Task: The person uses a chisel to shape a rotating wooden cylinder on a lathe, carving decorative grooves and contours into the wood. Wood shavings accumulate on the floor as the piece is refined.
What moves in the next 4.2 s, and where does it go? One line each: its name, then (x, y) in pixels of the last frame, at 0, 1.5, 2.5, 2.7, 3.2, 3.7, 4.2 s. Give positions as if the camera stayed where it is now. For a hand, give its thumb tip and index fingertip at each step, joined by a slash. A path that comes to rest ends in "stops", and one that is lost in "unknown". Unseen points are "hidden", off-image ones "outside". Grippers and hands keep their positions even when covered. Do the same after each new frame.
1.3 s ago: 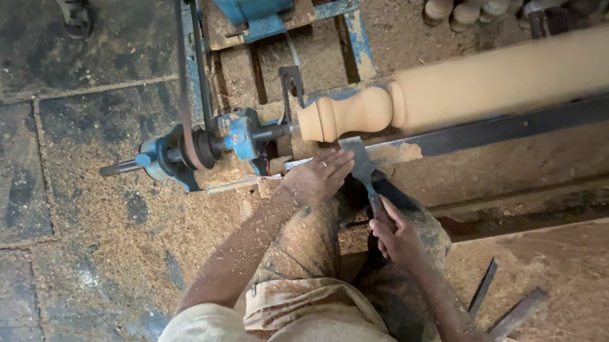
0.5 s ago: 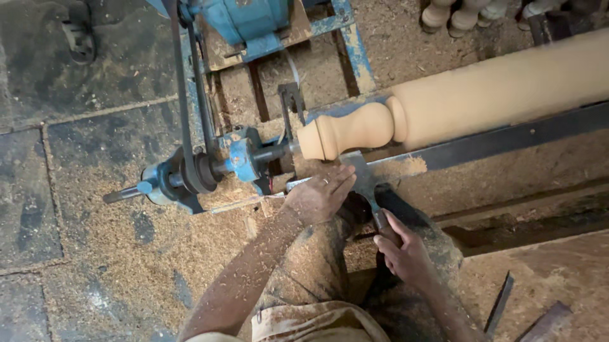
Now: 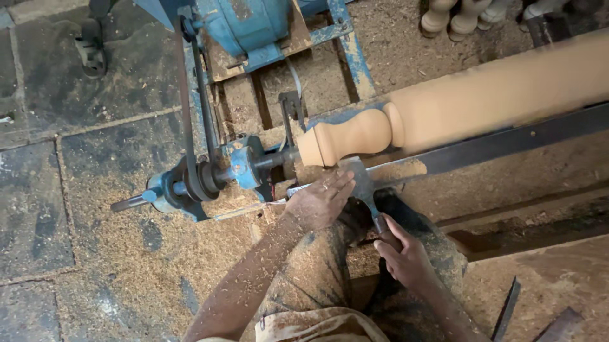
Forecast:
wide flat chisel with wooden handle: (374, 211) (330, 228) (325, 223) (325, 223) (331, 224) (387, 216) (387, 213)
left hand: (339, 205)/(350, 184) (310, 215)/(318, 197) (309, 210)/(315, 193) (310, 211)/(315, 194) (313, 210)/(320, 191) (338, 227)/(352, 202) (330, 216)/(354, 200)
right hand: (379, 244)/(383, 215) (322, 265)/(343, 239) (314, 258)/(335, 232) (314, 258)/(333, 231) (324, 257)/(339, 230) (402, 249)/(409, 219) (405, 245)/(400, 214)

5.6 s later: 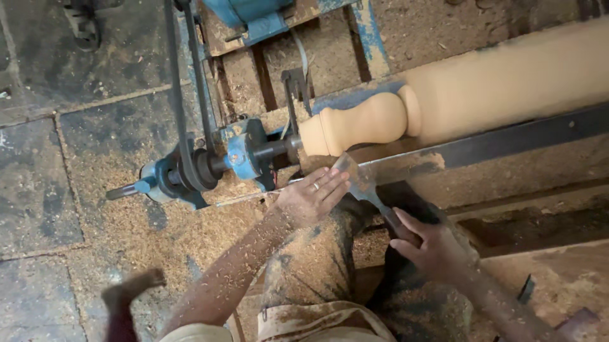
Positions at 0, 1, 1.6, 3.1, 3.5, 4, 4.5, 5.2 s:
wide flat chisel with wooden handle: (381, 206) (345, 217) (330, 216) (376, 216) (361, 216) (327, 219) (315, 218) (314, 215)
left hand: (326, 204)/(343, 183) (331, 195)/(330, 175) (329, 189)/(327, 173) (337, 213)/(351, 185) (333, 209)/(339, 183) (326, 196)/(325, 179) (323, 191)/(321, 179) (327, 185)/(326, 179)
right hand: (393, 245)/(398, 208) (338, 255)/(359, 227) (318, 253)/(341, 230) (395, 232)/(381, 249) (354, 249)/(358, 236) (306, 248)/(319, 238) (288, 243)/(302, 236) (286, 238)/(305, 227)

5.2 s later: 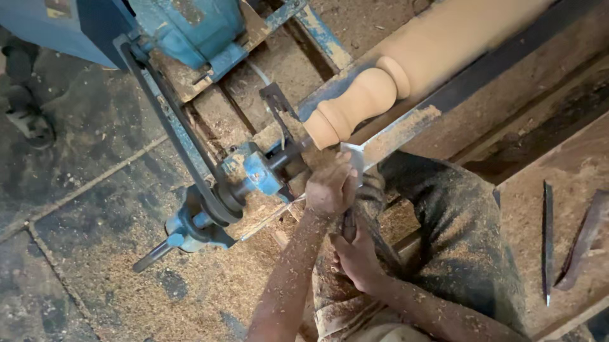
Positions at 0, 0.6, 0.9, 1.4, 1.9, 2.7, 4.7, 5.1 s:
wide flat chisel with wooden handle: (350, 203) (351, 205) (350, 204) (353, 203) (362, 201) (391, 194) (519, 235) (519, 235)
narrow steel chisel: (547, 242) (547, 242) (547, 242) (547, 242) (547, 242) (547, 242) (586, 233) (538, 183)
left hand: (353, 170)/(350, 166) (353, 169)/(350, 168) (353, 169)/(350, 166) (352, 168)/(352, 164) (353, 166)/(352, 163) (368, 174)/(363, 161) (382, 206)/(359, 186) (437, 163)/(419, 136)
right hand: (330, 236)/(342, 220) (329, 236)/(341, 219) (329, 237)/(339, 222) (330, 233)/(338, 224) (347, 232)/(352, 218) (391, 227)/(390, 218) (561, 256)/(563, 259) (544, 223)/(536, 217)

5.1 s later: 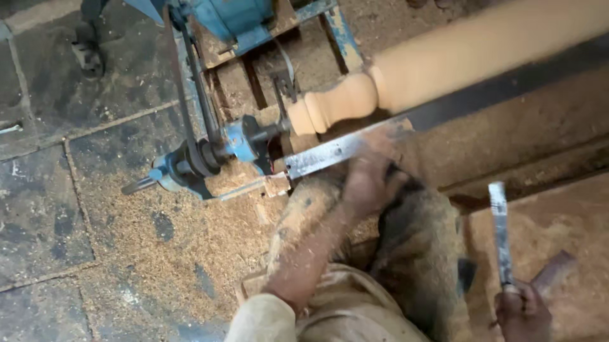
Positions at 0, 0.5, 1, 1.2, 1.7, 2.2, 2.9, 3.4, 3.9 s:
narrow steel chisel: (502, 242) (379, 149) (376, 130) (375, 127) (367, 132) (354, 142) (334, 154) (322, 160) (308, 165)
left hand: (396, 180)/(387, 149) (347, 178)/(369, 155) (349, 175)/(364, 149) (349, 175)/(363, 148) (352, 167)/(360, 146) (354, 168)/(354, 150) (352, 164)/(349, 151) (349, 158)/(346, 149) (347, 154)/(343, 150)
right hand: (504, 290)/(501, 283) (408, 202)/(405, 203) (408, 189)/(400, 176) (406, 186)/(401, 175) (399, 194)/(397, 179) (379, 203)/(380, 190) (355, 214)/(362, 199) (339, 216)/(346, 201) (325, 215)/(334, 200)

